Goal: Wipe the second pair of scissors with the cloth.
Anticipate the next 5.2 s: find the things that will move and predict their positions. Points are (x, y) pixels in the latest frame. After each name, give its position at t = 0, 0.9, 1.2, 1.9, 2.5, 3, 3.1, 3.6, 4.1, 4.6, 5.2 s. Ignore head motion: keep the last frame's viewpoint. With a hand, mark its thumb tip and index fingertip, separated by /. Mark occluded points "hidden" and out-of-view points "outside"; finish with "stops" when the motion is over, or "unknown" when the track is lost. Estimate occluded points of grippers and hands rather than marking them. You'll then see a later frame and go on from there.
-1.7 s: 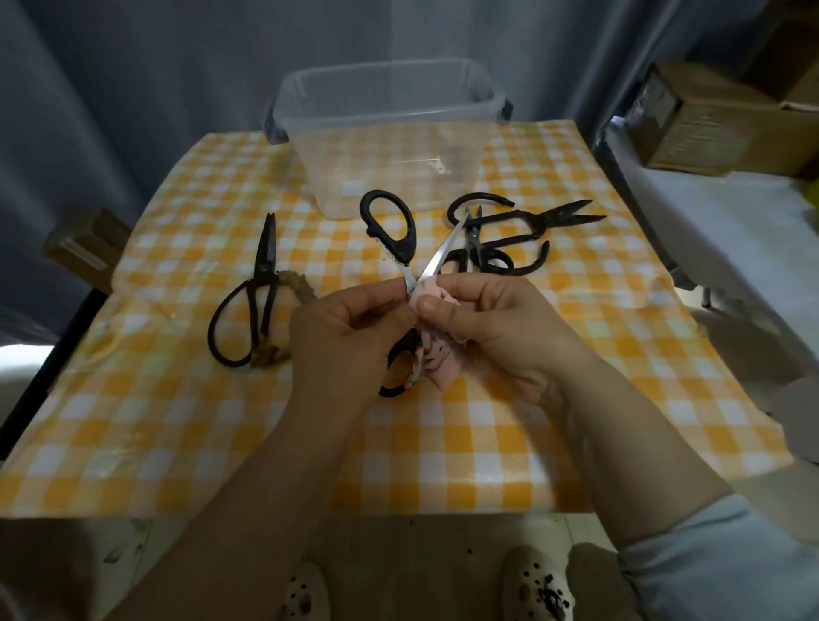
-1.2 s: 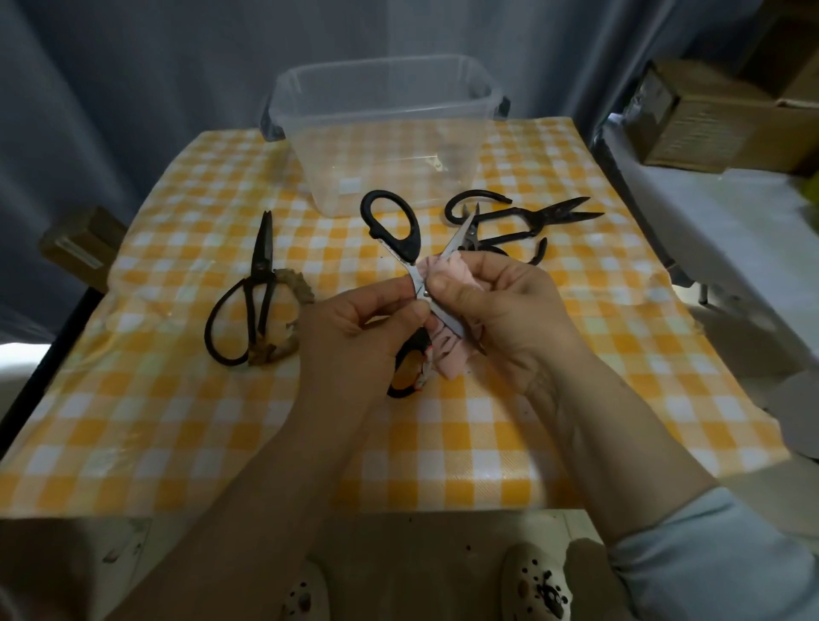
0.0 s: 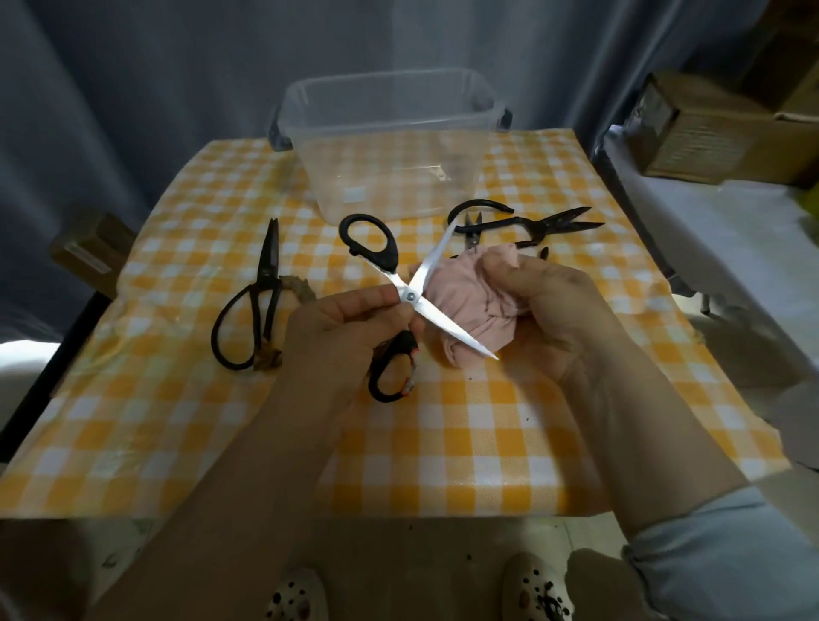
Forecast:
black-handled scissors with silver blades: (411, 296) (421, 297) (416, 291) (424, 294) (426, 292) (388, 260) (369, 242) (396, 276) (413, 256) (411, 265) (391, 262)
pink cloth: (471, 303) (443, 336) (442, 331) (461, 320) (460, 325) (454, 308) (462, 305) (456, 336) (457, 330) (459, 334) (445, 339)
left hand: (409, 313)/(409, 296) (419, 309)/(421, 287) (413, 306)/(416, 282) (420, 309)/(417, 288) (422, 307)/(417, 286) (374, 269)/(371, 228) (357, 251)/(347, 215) (383, 286)/(392, 269) (297, 249)/(297, 225) (322, 242)/(321, 225) (389, 277)/(407, 283)
right hand: (474, 262)/(464, 265) (427, 297)/(424, 302) (421, 297)/(422, 294) (448, 287)/(437, 284) (443, 296)/(433, 295) (467, 276)/(458, 253) (478, 271)/(474, 247) (473, 260)/(445, 290) (479, 264)/(460, 278) (483, 268)/(468, 283) (460, 281)/(439, 291)

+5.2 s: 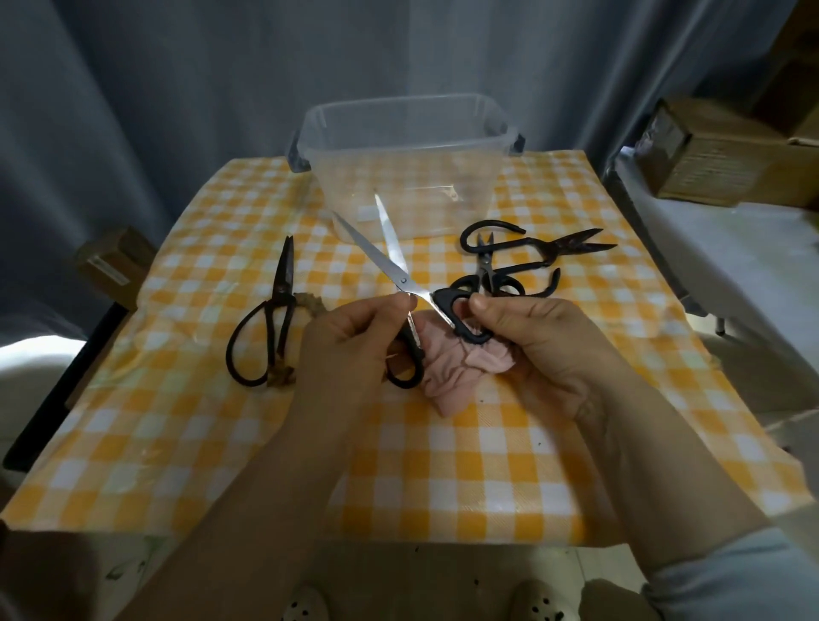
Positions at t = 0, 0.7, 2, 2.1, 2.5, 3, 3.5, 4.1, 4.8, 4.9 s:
black-handled scissors with silver blades: (406, 284) (423, 320) (431, 305) (422, 290) (420, 299) (449, 315) (448, 314) (453, 325) (467, 328) (458, 325)
pink cloth: (458, 361) (467, 318) (466, 316) (471, 305) (479, 301) (463, 306) (452, 299) (453, 307) (496, 295) (514, 292)
left hand: (403, 299)/(421, 305) (428, 324)/(428, 321) (441, 314)/(444, 310) (427, 307)/(440, 302) (416, 309)/(425, 294) (455, 330)/(453, 331) (463, 336)/(459, 325) (466, 341)/(464, 305) (466, 333)/(409, 276) (462, 334)/(445, 301)
right hand: (474, 304)/(453, 312) (454, 298)/(456, 271) (471, 273)/(468, 271) (486, 265)/(483, 259) (492, 280)/(491, 256) (444, 288)/(460, 292) (450, 293)/(442, 288) (454, 297)/(494, 227) (518, 258)/(532, 246) (555, 250)/(544, 249)

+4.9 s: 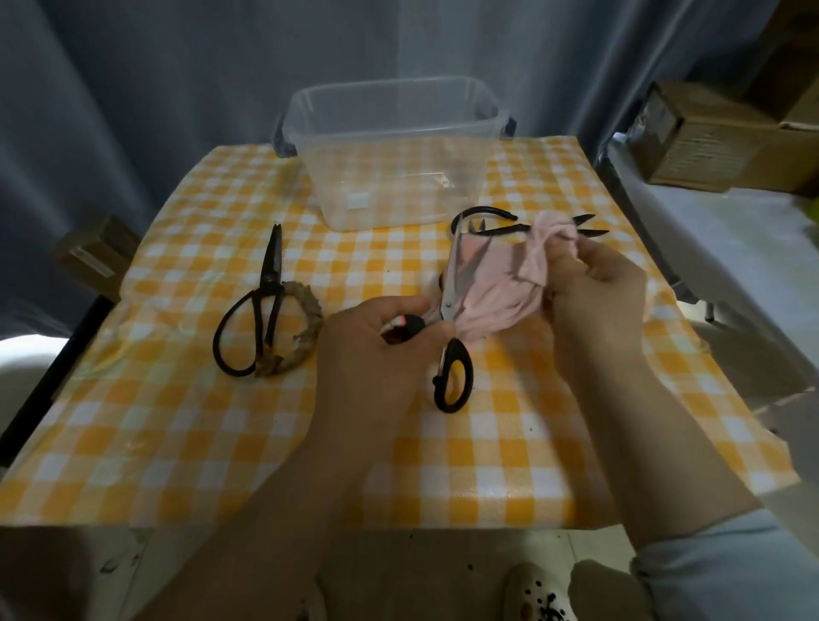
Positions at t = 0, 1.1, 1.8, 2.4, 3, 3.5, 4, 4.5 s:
black-handled scissors with silver blades: (448, 311) (455, 315) (458, 323) (445, 330) (444, 329) (453, 337) (410, 285) (410, 274)
pink cloth: (505, 278) (465, 324) (478, 317) (465, 330) (481, 320) (511, 310) (471, 339) (468, 337)
left hand: (453, 319)/(435, 287) (452, 321)/(460, 322) (456, 322)/(459, 325) (444, 323)/(448, 329) (442, 327)/(445, 335) (450, 335)/(448, 343) (365, 275)/(393, 290) (367, 269)/(375, 266)
right hand: (546, 235)/(536, 234) (466, 311)/(456, 284) (468, 293)/(481, 259) (450, 322)/(453, 292) (466, 300)/(471, 280) (514, 270)/(521, 256) (452, 323)/(451, 307) (448, 318)/(453, 301)

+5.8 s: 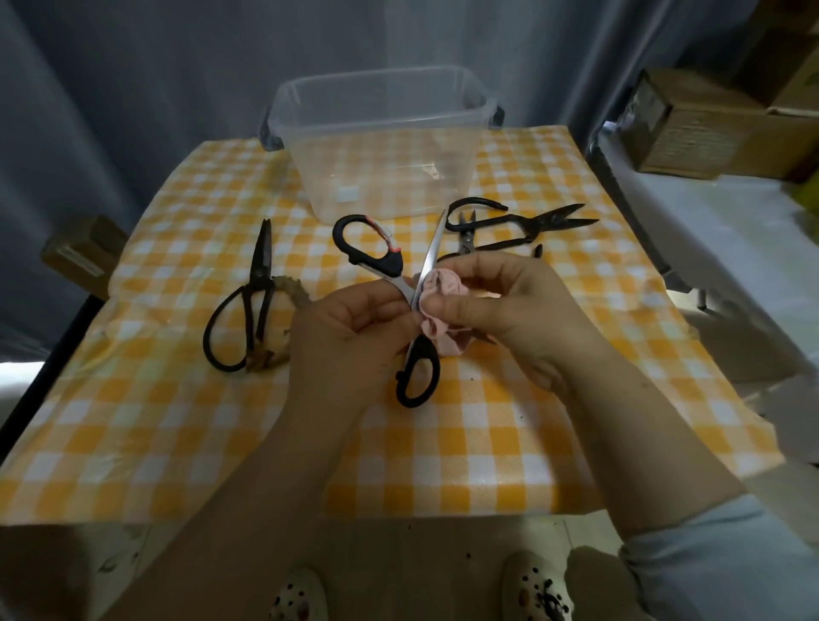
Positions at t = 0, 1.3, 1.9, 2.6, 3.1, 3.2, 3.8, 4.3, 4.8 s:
black-handled scissors with silver blades: (417, 302) (432, 327) (410, 304) (425, 310) (425, 309) (428, 307) (435, 310) (437, 307) (428, 298)
pink cloth: (448, 312) (459, 301) (465, 289) (450, 302) (447, 304) (449, 304) (449, 300) stops
left hand: (417, 317)/(416, 288) (443, 343)/(439, 335) (413, 321)/(409, 296) (442, 357)/(437, 302) (440, 356)/(438, 294) (444, 360)/(448, 304) (451, 360)/(457, 302) (454, 356)/(455, 294) (448, 349)/(447, 289)
right hand: (428, 312)/(427, 281) (444, 285)/(464, 248) (468, 261)/(462, 266) (413, 326)/(425, 303) (410, 322)/(430, 319) (411, 312)/(433, 317) (414, 286)/(443, 325) (417, 279)/(445, 316) (419, 287)/(427, 306)

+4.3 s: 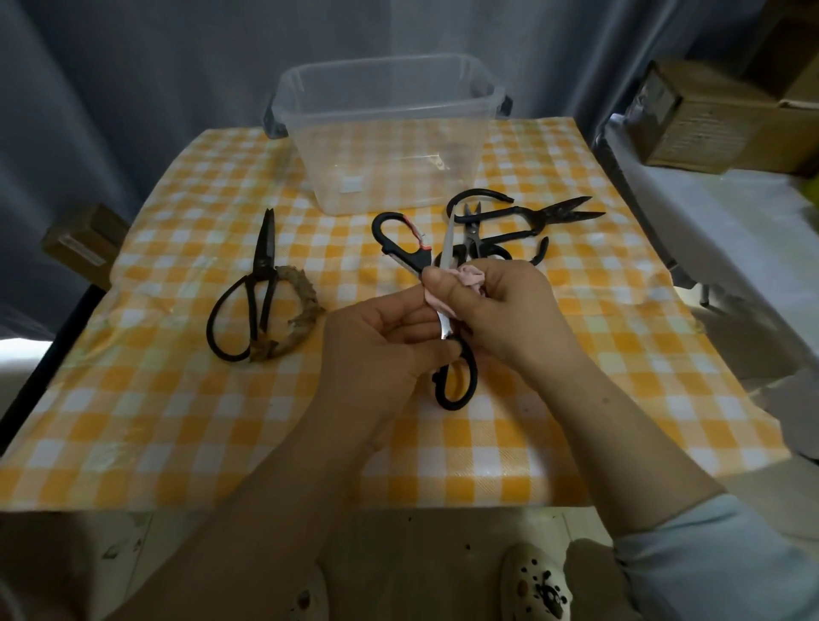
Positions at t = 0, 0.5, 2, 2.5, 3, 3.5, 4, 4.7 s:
black-handled scissors with silver blades: (443, 298) (434, 289) (417, 288) (419, 285) (408, 288) (369, 259) (343, 224) (386, 234)
pink cloth: (458, 288) (460, 291) (455, 305) (450, 314) (440, 319) (444, 333) (472, 300) (466, 326)
left hand: (459, 348)/(461, 285) (453, 340)/(454, 280) (412, 287)/(414, 276) (415, 289)/(416, 273) (401, 286)/(397, 273) (356, 257)/(355, 249) (326, 251)/(334, 205) (320, 239)/(339, 224)
right hand: (423, 270)/(450, 308) (425, 278)/(432, 298) (444, 293)/(436, 290) (430, 286)/(428, 308) (417, 303)/(422, 318) (424, 323)/(421, 324) (465, 221)/(444, 267) (447, 265)/(439, 276)

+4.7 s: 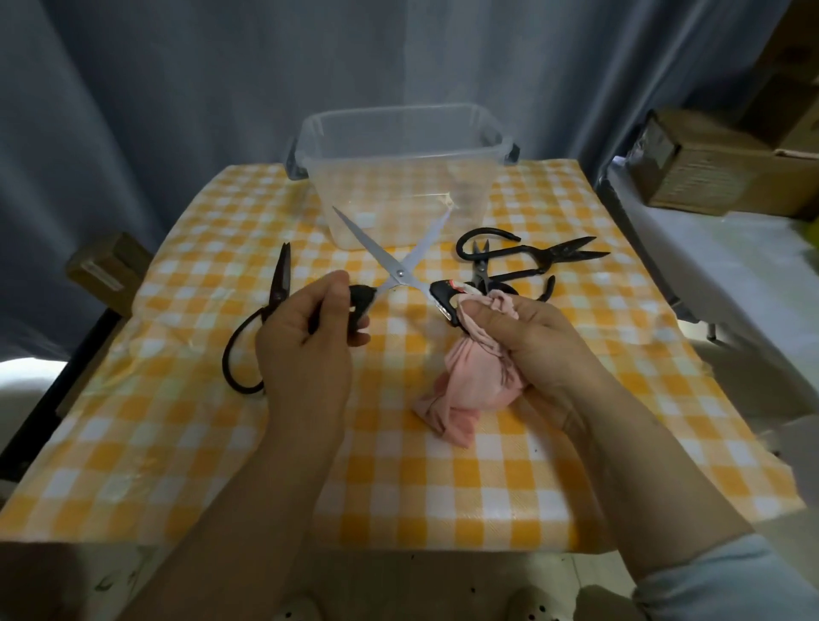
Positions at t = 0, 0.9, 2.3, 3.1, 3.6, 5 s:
black-handled scissors with silver blades: (401, 275) (432, 319) (440, 320) (439, 319) (444, 323) (397, 322)
pink cloth: (476, 365) (480, 327) (468, 348) (474, 349) (469, 353) (483, 390)
left hand: (338, 279)/(356, 265) (415, 324)/(439, 342) (421, 331)/(446, 357) (420, 332)/(443, 355) (424, 336)/(445, 362) (398, 342)/(414, 322)
right hand: (458, 305)/(450, 316) (450, 319)/(453, 274) (430, 321)/(444, 331) (437, 328)/(438, 331) (428, 323)/(441, 330) (445, 352)/(448, 351)

